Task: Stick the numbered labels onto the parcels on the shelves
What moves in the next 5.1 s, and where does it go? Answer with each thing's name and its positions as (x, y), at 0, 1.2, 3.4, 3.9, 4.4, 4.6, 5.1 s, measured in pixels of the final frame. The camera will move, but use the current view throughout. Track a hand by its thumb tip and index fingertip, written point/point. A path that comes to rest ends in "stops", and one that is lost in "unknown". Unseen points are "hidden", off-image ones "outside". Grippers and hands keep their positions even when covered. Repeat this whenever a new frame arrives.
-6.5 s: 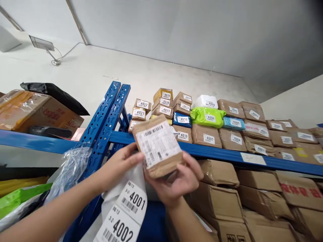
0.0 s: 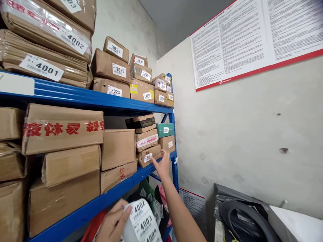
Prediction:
long strip of numbered labels: hidden (155, 188) hidden outside outside outside outside
label 4003: hidden (155, 167) (145, 124) stops
label 4004: hidden (155, 179) hidden (112, 237) (119, 232) (117, 221) (109, 228)
label 4005: hidden (156, 191) hidden outside outside outside outside
label 4006: hidden (156, 201) hidden outside outside outside outside
right hand: (150, 157)/(155, 151) (152, 140)/(154, 137) (112, 225)/(113, 195) (116, 227)/(122, 215) (121, 225)/(123, 217) (121, 213)/(123, 215) (122, 208)/(121, 202)

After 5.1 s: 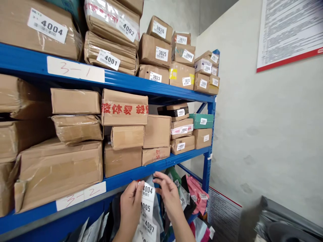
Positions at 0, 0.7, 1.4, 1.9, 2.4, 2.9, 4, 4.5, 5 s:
long strip of numbered labels: (146, 212) (155, 206) (150, 198) (156, 175) (145, 187) (130, 194) (123, 189) (120, 191) (120, 192)
label 4004: (148, 191) (149, 179) (155, 156) stops
label 4005: (146, 208) (153, 194) (148, 179) (152, 154) (158, 135) stops
label 4006: (156, 215) (156, 210) (150, 193) (157, 165) (142, 175) (128, 178) (124, 162) stops
label 4007: (148, 227) (158, 224) (151, 210) (158, 179) (146, 190) (131, 192) (126, 172) (123, 170) (127, 139)
label 4008: hidden hidden hidden hidden hidden hidden (130, 182) (128, 179) (123, 174)
left hand: (143, 181)/(140, 197) (155, 186)/(150, 189) (148, 184)/(149, 191) (154, 159)/(154, 165) (140, 179)/(141, 187) (127, 176)/(129, 181) (125, 170)/(123, 180) (122, 167)/(120, 177) (114, 180)/(106, 197)
right hand: (159, 181)/(156, 176) (152, 173)/(152, 175) (159, 161)/(158, 155) (159, 147)/(159, 149) (162, 136)/(167, 130) (130, 172)/(131, 173) (129, 167)/(129, 166) (126, 162)/(125, 164) (132, 137)/(131, 136)

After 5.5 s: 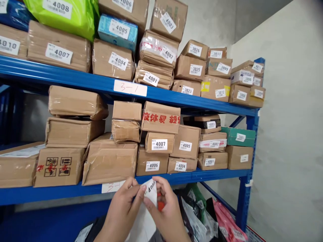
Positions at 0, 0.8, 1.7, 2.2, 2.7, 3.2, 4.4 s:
long strip of numbered labels: (146, 212) outside outside outside (134, 238) (144, 190) (138, 211)
label 4008: (150, 187) hidden outside outside (149, 203) (152, 152) (162, 121)
label 4009: hidden hidden outside outside (141, 219) (152, 166) (141, 192)
label 4010: hidden hidden outside hidden hidden hidden (140, 215)
label 4011: hidden hidden outside hidden hidden hidden (140, 235)
left hand: (144, 186)/(141, 202) outside outside outside/(129, 216) (147, 191)/(149, 195) (154, 154)/(153, 151) (133, 188)/(133, 204)
right hand: (150, 192)/(153, 174) outside outside outside/(148, 238) (149, 196)/(151, 187) (156, 151)/(156, 148) (154, 145)/(151, 139)

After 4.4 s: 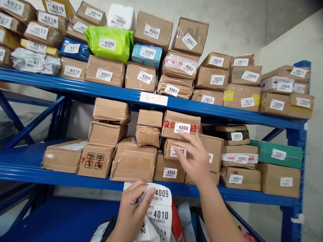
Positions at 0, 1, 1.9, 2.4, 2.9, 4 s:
long strip of numbered labels: (157, 212) (116, 210) (119, 214) (119, 211) (120, 209) (127, 194)
label 4009: (160, 194) (137, 164) (135, 163) stops
label 4010: (159, 216) (128, 187) (147, 139) stops
label 4011: (160, 235) (118, 205) (126, 193) (124, 192) (125, 191) (131, 134)
label 4012: hidden (116, 221) (124, 215) (123, 215) (129, 208) (137, 180)
left hand: (153, 189)/(152, 204) (119, 189)/(119, 198) (123, 191)/(119, 201) (119, 191)/(118, 200) (128, 189)/(134, 192) (124, 179)/(125, 187)
right hand: (174, 151)/(171, 144) (138, 162)/(146, 154) (147, 138)/(147, 139) (146, 141)/(147, 137) (124, 186)/(131, 183) (143, 130)/(143, 132)

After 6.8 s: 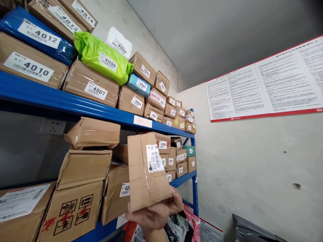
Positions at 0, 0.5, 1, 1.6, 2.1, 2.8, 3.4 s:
label 4012: hidden hidden outside (118, 231) (154, 192) outside (72, 218)
flat taped brown cardboard box: (147, 171) (141, 142) (140, 139) stops
right hand: (132, 198)/(147, 205) (136, 142)/(146, 143) outside/(92, 204) (117, 235)/(124, 214) (152, 195)/(157, 189) outside (77, 219)/(81, 208)

